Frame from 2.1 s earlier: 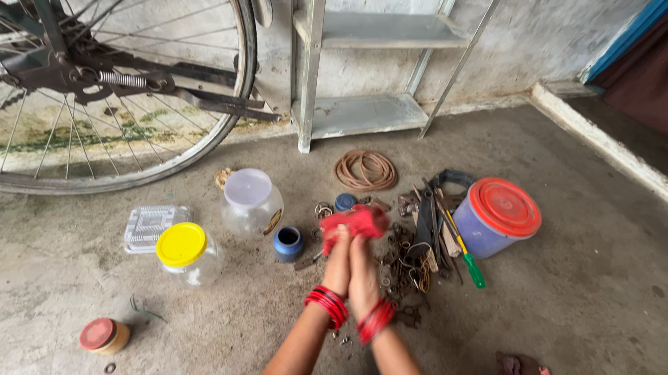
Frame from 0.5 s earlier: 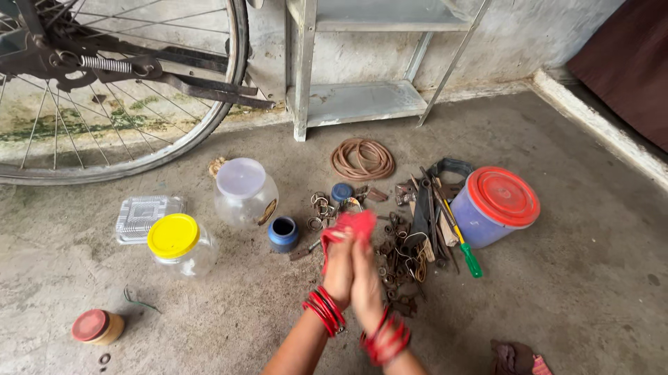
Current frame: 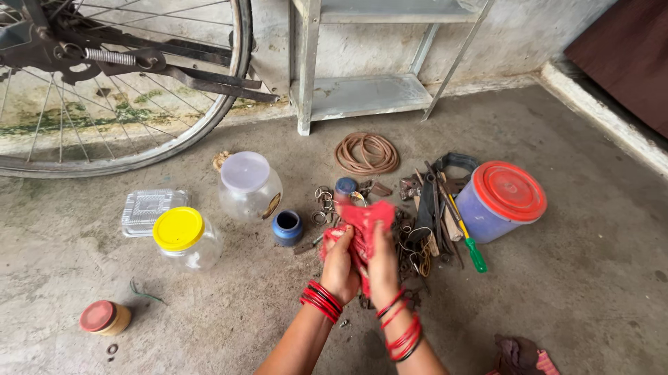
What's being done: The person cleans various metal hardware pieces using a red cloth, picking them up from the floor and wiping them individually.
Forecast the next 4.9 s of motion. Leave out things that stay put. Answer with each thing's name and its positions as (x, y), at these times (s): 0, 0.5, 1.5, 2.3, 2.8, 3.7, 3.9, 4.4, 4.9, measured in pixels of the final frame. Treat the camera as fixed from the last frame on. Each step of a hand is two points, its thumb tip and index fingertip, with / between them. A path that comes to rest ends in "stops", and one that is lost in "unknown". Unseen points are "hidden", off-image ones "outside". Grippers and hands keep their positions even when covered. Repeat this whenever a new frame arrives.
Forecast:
red cloth with cream hearts: (361, 229) (360, 237) (349, 234) (352, 234) (352, 233) (349, 228) (350, 229) (354, 229) (358, 296)
handful of small washers and nuts: hidden (366, 227) (356, 231) (368, 239) (364, 236) (387, 251) (393, 254) (395, 260) (387, 262)
left hand: (349, 227)/(358, 225) (326, 221)/(355, 216) (337, 236)/(358, 220) (337, 235)/(362, 218) (334, 232)/(357, 219) (328, 228)/(348, 219) (331, 231)/(358, 217) (330, 227)/(343, 223) (365, 335)/(357, 324)
right hand: (383, 224)/(359, 222) (409, 236)/(398, 226) (357, 242)/(360, 222) (374, 231)/(383, 214) (404, 217)/(386, 215) (366, 253)/(363, 246) (399, 235)/(384, 236) (399, 246)/(393, 244) (395, 248)/(388, 242)

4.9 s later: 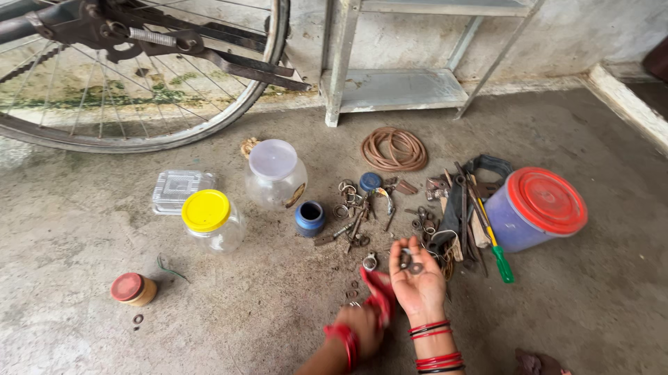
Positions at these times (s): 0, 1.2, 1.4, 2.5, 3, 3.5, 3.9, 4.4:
red cloth with cream hearts: (378, 294) (381, 296) (384, 294) outside stops
left hand: (383, 333)/(374, 321) (375, 341)/(376, 324) (375, 348)/(375, 328) (436, 303)/(415, 244) (470, 323)/(476, 257) (473, 312)/(488, 244) (488, 317)/(498, 253) (454, 313)/(465, 257)
right hand: (421, 249)/(415, 242) (293, 218)/(294, 197) (299, 221)/(302, 195) (447, 318)/(455, 276) (506, 332)/(509, 285) (533, 332)/(533, 282) (500, 374)/(499, 326) (450, 364)/(454, 324)

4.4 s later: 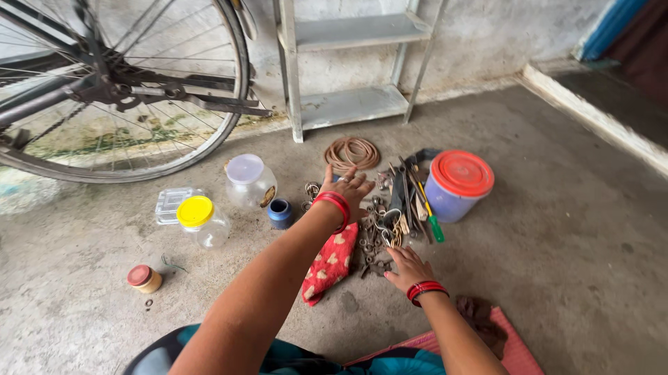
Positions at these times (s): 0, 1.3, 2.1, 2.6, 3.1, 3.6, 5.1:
red cloth with cream hearts: (331, 262) (331, 262) (331, 262) (331, 262) (331, 262) (306, 209) (292, 251)
black rubber strap: (400, 187) (397, 169) (402, 174) (400, 173) (402, 176) (400, 183) (400, 183)
green-handled yellow screwdriver: (429, 214) (429, 214) (421, 201) (415, 192) (420, 201) stops
left hand: (367, 218)/(373, 183) (335, 275)/(336, 239) (334, 273)/(335, 238) (334, 275)/(333, 240) (336, 273)/(335, 238) (337, 274)/(334, 239) (297, 257)/(299, 250)
right hand: (387, 277)/(391, 250) (379, 200)/(388, 175) (401, 196)/(402, 167) (398, 217)/(393, 194) (395, 226)/(397, 210) (340, 224)/(345, 208) (332, 257)/(330, 234)

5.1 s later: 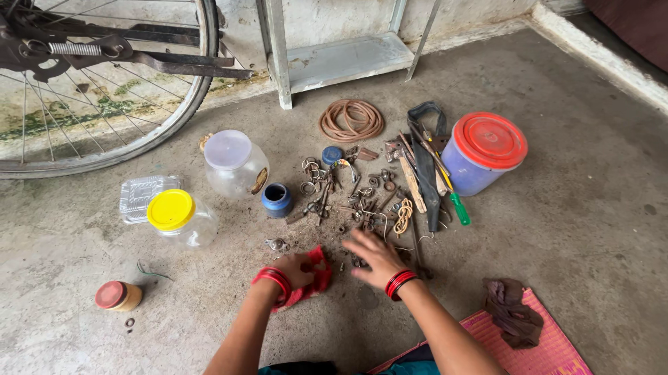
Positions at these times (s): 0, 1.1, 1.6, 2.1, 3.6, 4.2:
red cloth with cream hearts: (309, 277) (291, 281) (285, 277) stops
left hand: (312, 277)/(312, 264) (303, 270)/(287, 244) (311, 266)/(296, 237) unknown
right hand: (355, 272)/(349, 243) (324, 260)/(327, 257) (341, 229)/(343, 225) (382, 211)/(376, 206) (371, 211)/(373, 208) (400, 206)/(379, 207)

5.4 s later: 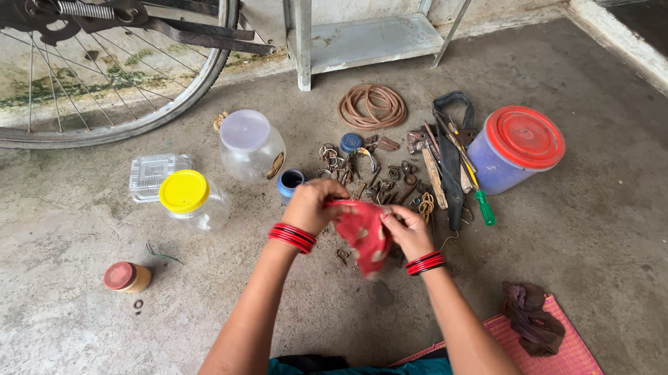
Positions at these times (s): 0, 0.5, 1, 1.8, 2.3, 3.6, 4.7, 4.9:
red cloth with cream hearts: (362, 232) (353, 235) (353, 240) (349, 228) (309, 197) (317, 196) stops
handful of rusty bolts and nuts: hidden hidden hidden hidden (304, 181) (317, 180) (322, 184) (321, 184)
left hand: (346, 210)/(346, 194) (358, 197)/(352, 193) (343, 206)/(359, 202) (325, 192)/(356, 183) (267, 166)/(298, 157) (280, 160)/(306, 145) (283, 174)/(310, 161) (282, 176)/(309, 162)
right hand: (380, 218)/(378, 215) (357, 225)/(363, 217) (403, 199)/(394, 198) (383, 198)/(372, 175) (387, 228)/(389, 207) (415, 210)/(409, 215) (360, 236)/(362, 232) (360, 235)/(366, 225)

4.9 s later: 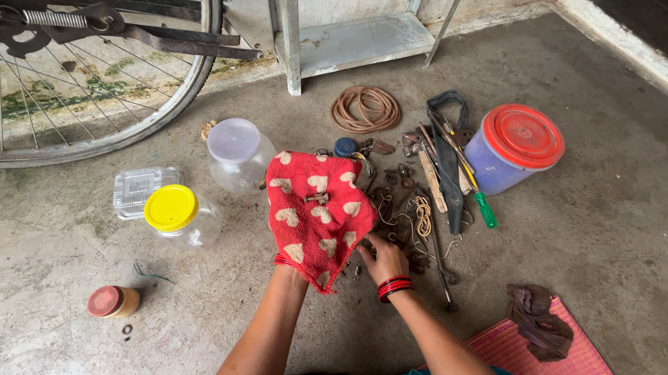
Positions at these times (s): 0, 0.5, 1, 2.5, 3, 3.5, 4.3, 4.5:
red cloth with cream hearts: (318, 215) (317, 216) (321, 226) (332, 212) (333, 206) (319, 201) (340, 205) (349, 211)
handful of rusty bolts and nuts: (317, 198) (318, 200) hidden hidden hidden hidden (351, 193) (351, 209)
left hand: (276, 191)/(305, 176) (275, 176)/(309, 160) (294, 189)/(322, 183) (330, 186)/(333, 188) (296, 185)/(314, 182) (285, 191)/(315, 174) (312, 205)/(336, 190) (321, 201)/(337, 183)
right hand: (360, 247)/(365, 236) (393, 220)/(389, 220) (310, 204)/(309, 189) (379, 225)/(374, 220) (400, 223)/(394, 215) (389, 241)/(389, 240) (418, 202)/(390, 193) (396, 198)/(364, 187)

